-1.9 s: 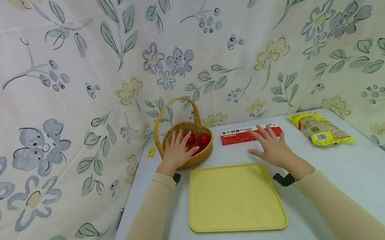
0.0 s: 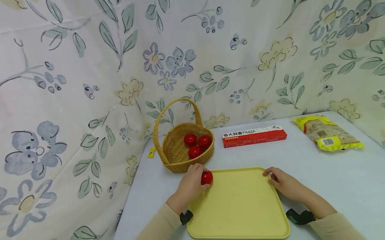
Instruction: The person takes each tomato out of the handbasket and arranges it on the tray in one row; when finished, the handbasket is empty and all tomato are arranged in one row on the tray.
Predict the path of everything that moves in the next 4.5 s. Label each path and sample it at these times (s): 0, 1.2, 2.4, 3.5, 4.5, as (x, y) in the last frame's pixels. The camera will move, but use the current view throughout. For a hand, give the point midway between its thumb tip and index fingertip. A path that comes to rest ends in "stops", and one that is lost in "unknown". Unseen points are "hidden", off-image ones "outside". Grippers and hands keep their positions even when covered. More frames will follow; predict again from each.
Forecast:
red tomato: (195, 153) (195, 153) (206, 151) (226, 179) (224, 181)
left hand: (208, 181) (198, 144) (209, 153) (229, 180) (210, 141)

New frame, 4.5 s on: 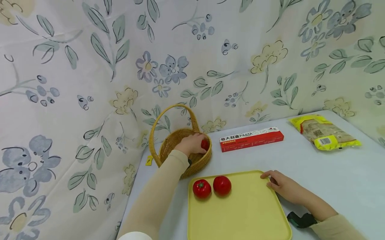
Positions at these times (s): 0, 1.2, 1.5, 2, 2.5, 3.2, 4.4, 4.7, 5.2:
red tomato: (205, 144) (217, 145) (243, 165) (248, 183) (246, 181) (241, 179) stops
red tomato: (187, 145) (187, 145) (187, 145) (187, 145) (187, 145) hidden (190, 144) (192, 142) (216, 136)
left hand: (207, 146) (221, 146) (247, 168) (249, 186) (249, 181) (216, 141) (190, 143) (191, 140) (216, 138)

